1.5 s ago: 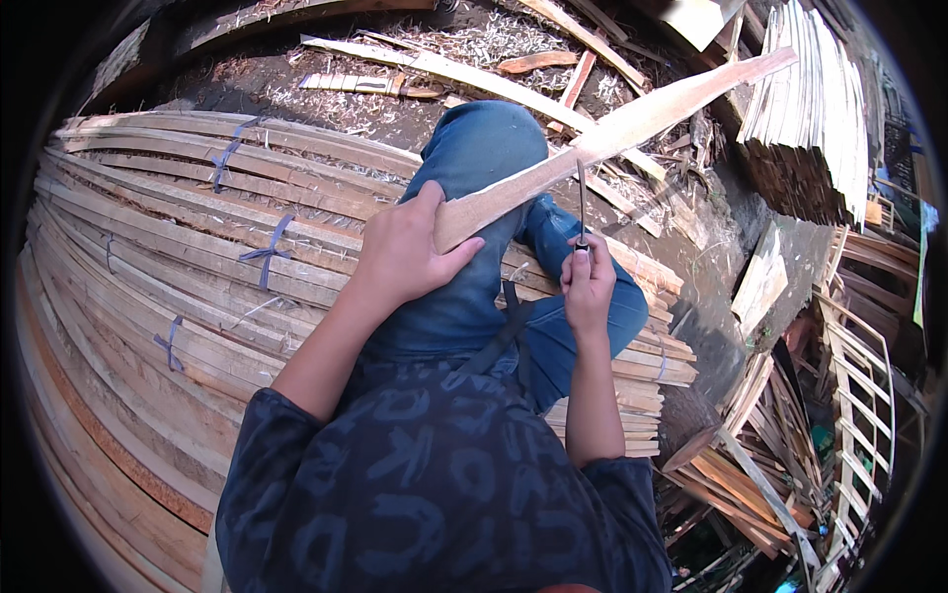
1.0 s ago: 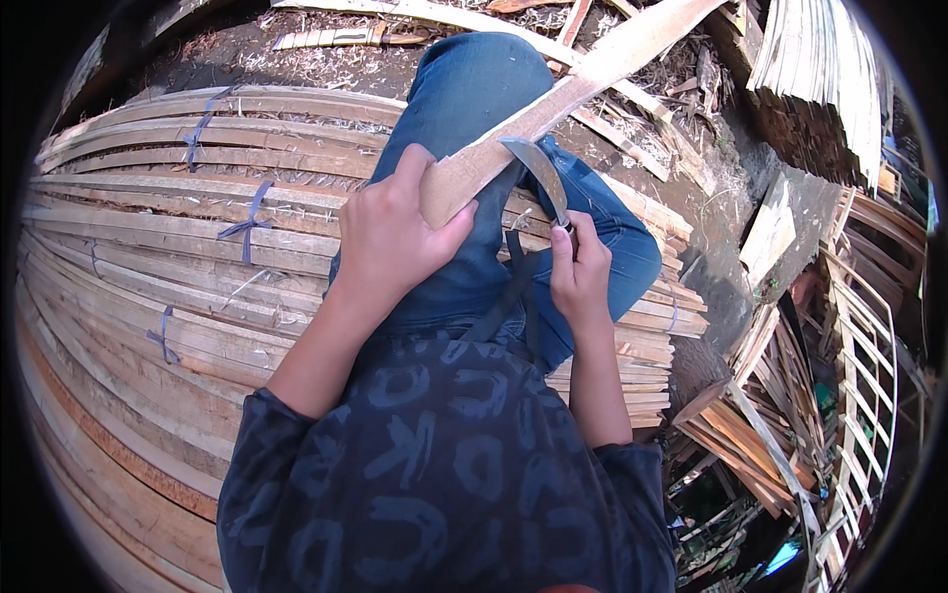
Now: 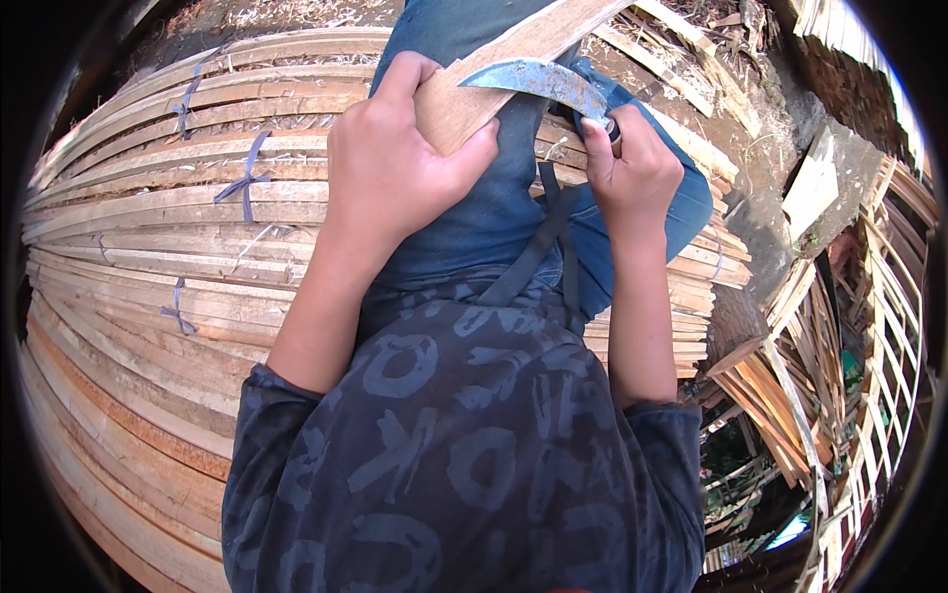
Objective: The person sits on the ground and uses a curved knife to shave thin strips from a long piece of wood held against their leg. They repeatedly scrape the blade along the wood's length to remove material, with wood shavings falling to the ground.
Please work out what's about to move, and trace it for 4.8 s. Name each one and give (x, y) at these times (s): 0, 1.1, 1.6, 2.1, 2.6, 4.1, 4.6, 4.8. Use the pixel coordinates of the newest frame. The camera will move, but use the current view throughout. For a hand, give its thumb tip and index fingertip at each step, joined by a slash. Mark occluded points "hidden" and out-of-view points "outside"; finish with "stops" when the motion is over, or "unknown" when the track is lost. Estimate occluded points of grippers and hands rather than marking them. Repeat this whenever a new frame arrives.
long carved wooden slat: (533, 42) (494, 71) (472, 83) (489, 69) (499, 66) (486, 88) (484, 59) (551, 8)
curved knife: (566, 86) (574, 103) (568, 104) (749, 134) (656, 112) (577, 81) (767, 182) (588, 97)
left hand: (487, 127)/(440, 83) (481, 121)/(432, 89) (485, 121)/(434, 84) (481, 122)/(431, 88) (481, 132)/(435, 85) (475, 138)/(445, 89) (449, 135)/(419, 92) (436, 136)/(417, 95)
right hand: (576, 116)/(615, 135) (576, 179)/(566, 167) (576, 178)/(572, 151) (711, 147)/(699, 149) (632, 158)/(630, 158) (589, 131)/(612, 149) (742, 206)/(724, 225) (585, 148)/(595, 168)

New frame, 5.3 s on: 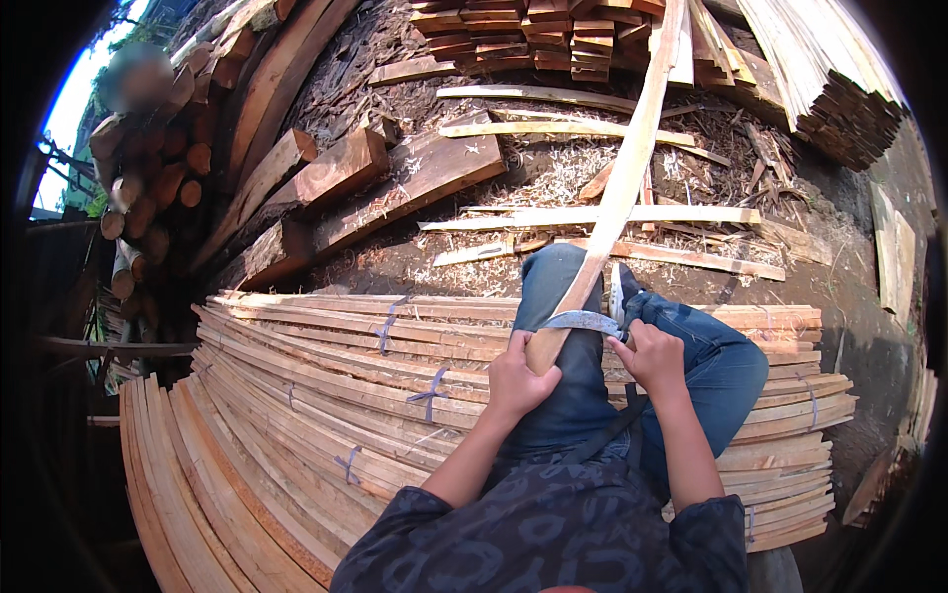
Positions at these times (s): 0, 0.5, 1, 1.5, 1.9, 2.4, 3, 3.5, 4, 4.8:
long carved wooden slat: (615, 211) (624, 172) (619, 190) (612, 191) (546, 193) (558, 218) (597, 231) (611, 212) (634, 201) (626, 213)
curved knife: (597, 322) (800, 313) (640, 273) (733, 316) (611, 278) (567, 331) (704, 297) (628, 296) (636, 288) (613, 314)
left hand: (552, 365)/(533, 340) (554, 359)/(532, 334) (556, 359)/(535, 334) (554, 358)/(532, 334) (511, 356)/(484, 351) (531, 372)/(499, 365) (552, 377)/(520, 368) (555, 374)/(521, 366) (556, 367)/(523, 351) (544, 371)/(517, 352)
right hand: (608, 340)/(637, 341) (787, 334)/(779, 353) (659, 295)/(671, 308) (727, 339)/(728, 361) (619, 317)/(626, 314) (592, 351)/(599, 338) (702, 331)/(712, 326) (656, 315)/(666, 303) (646, 326)/(655, 317) (614, 347)/(619, 332)

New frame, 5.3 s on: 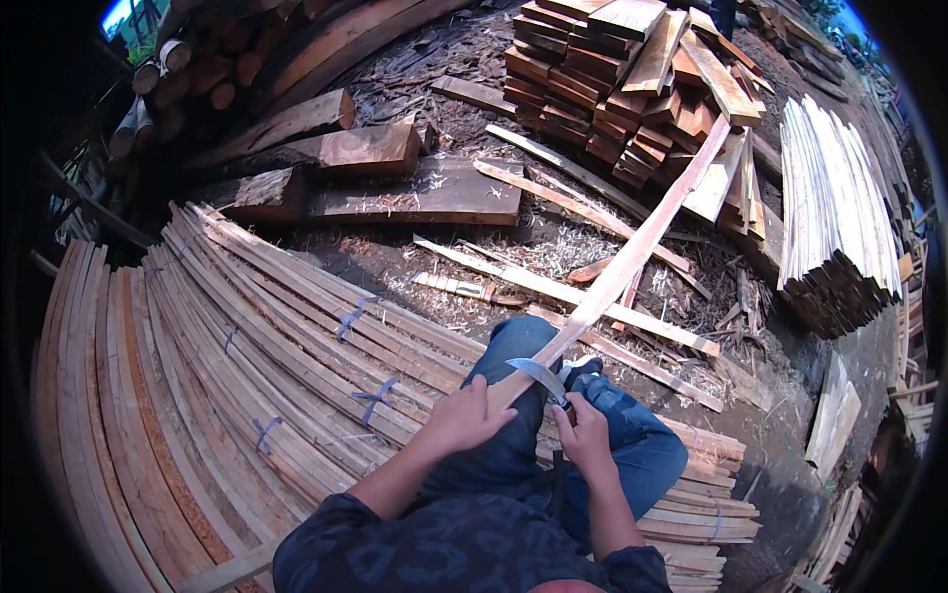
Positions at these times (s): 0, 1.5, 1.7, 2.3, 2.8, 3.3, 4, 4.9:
curved knife: (548, 380) (554, 384) (609, 354) (558, 379) (587, 349) (562, 360) hidden (591, 343)
right hand: (555, 408)/(564, 402) (556, 395)/(586, 406) (609, 367)/(632, 382) (558, 392)/(587, 406) (586, 361)/(617, 376) (565, 374)/(598, 384) (614, 384)/(614, 405) (587, 355)/(615, 369)

